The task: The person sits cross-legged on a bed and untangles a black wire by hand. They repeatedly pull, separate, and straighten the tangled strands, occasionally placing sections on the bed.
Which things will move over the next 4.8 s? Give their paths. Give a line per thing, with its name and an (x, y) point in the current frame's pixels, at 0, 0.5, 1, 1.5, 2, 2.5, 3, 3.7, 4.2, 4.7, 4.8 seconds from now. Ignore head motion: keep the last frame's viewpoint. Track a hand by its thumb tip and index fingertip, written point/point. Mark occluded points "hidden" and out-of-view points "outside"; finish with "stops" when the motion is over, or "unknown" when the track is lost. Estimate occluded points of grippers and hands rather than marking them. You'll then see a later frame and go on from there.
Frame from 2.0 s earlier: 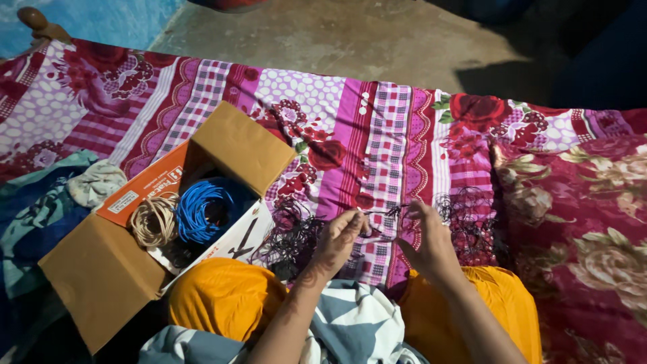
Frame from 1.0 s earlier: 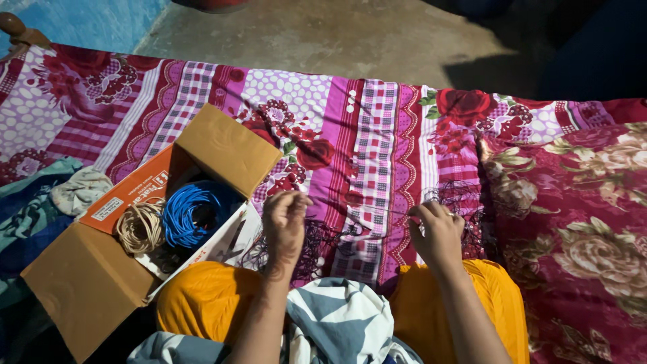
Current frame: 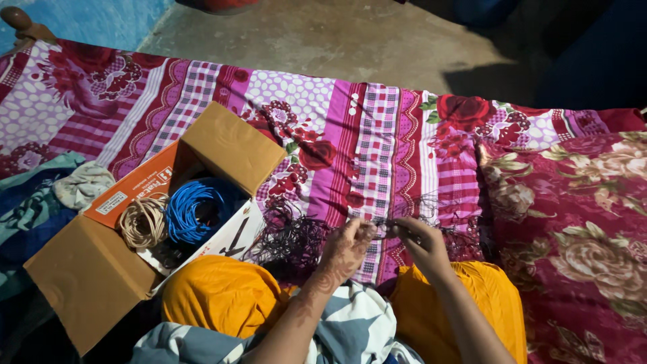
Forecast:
tangled black wire: (376, 224) (364, 224) (358, 225) (358, 225) (368, 228) (375, 223) (377, 221) (377, 220) (369, 221) (374, 218) (376, 219)
left hand: (374, 226)/(367, 220) (357, 216)/(350, 217) (341, 211)/(342, 211) (344, 210)/(343, 208) (360, 218)/(359, 216) (370, 222)/(365, 216) (387, 237)/(375, 219) (379, 228)/(371, 228) (365, 214)/(361, 217) (370, 218)/(361, 217) (374, 221)/(366, 218)
right hand: (398, 232)/(395, 221) (429, 214)/(428, 215) (450, 208)/(450, 212) (444, 206)/(458, 205) (389, 233)/(395, 216) (402, 229)/(398, 222) (397, 237)/(391, 221) (416, 213)/(414, 213) (414, 215)/(418, 212) (401, 232)/(405, 219) (404, 235)/(403, 220)

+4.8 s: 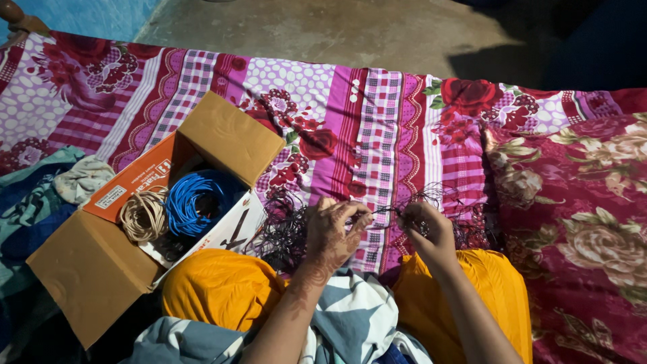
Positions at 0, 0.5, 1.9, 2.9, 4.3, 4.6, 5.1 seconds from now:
left hand: (374, 216)/(365, 213) (383, 226)/(378, 197) (365, 211)/(360, 210) (365, 211)/(364, 209) (382, 221)/(378, 216) (384, 223)/(382, 217) (384, 225)/(384, 220)
right hand: (405, 229)/(404, 214) (396, 226)/(394, 220) (428, 212)/(434, 203) (410, 221)/(409, 211) (397, 223)/(394, 218) stops

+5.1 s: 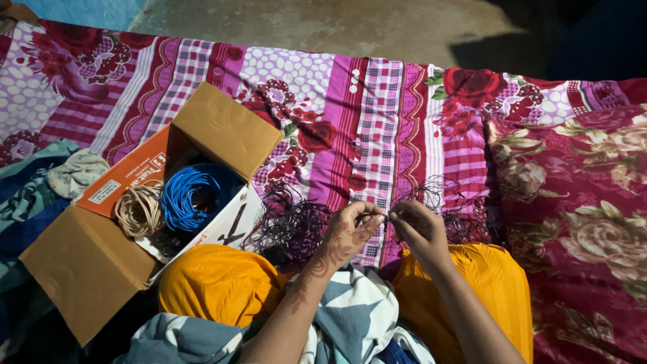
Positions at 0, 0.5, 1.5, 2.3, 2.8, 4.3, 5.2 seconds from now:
tangled black wire: (378, 217) (375, 220) (351, 218) (325, 221) (299, 226) (316, 223) (302, 228)
left hand: (382, 220)/(382, 215) (378, 227)/(371, 216) (329, 187)/(319, 190) (260, 173)/(261, 177) (379, 223)/(372, 188) (308, 181)/(316, 184) (210, 171)/(232, 171)
right hand: (393, 218)/(392, 214) (391, 221)/(389, 217) (405, 217)/(412, 204) (462, 198)/(471, 196) (386, 216)/(388, 204) (511, 175)/(524, 146) (473, 199)/(467, 190)

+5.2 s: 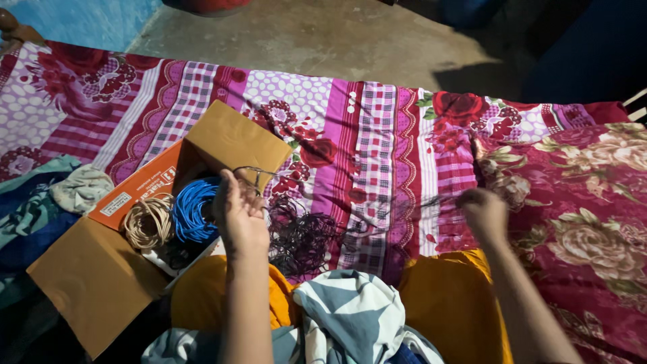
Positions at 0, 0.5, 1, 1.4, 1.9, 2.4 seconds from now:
left hand: (225, 175)/(245, 176) (226, 184)/(242, 182) (267, 172)/(282, 177) (291, 178)/(304, 183) (214, 176)/(232, 173) (314, 195)/(292, 180)

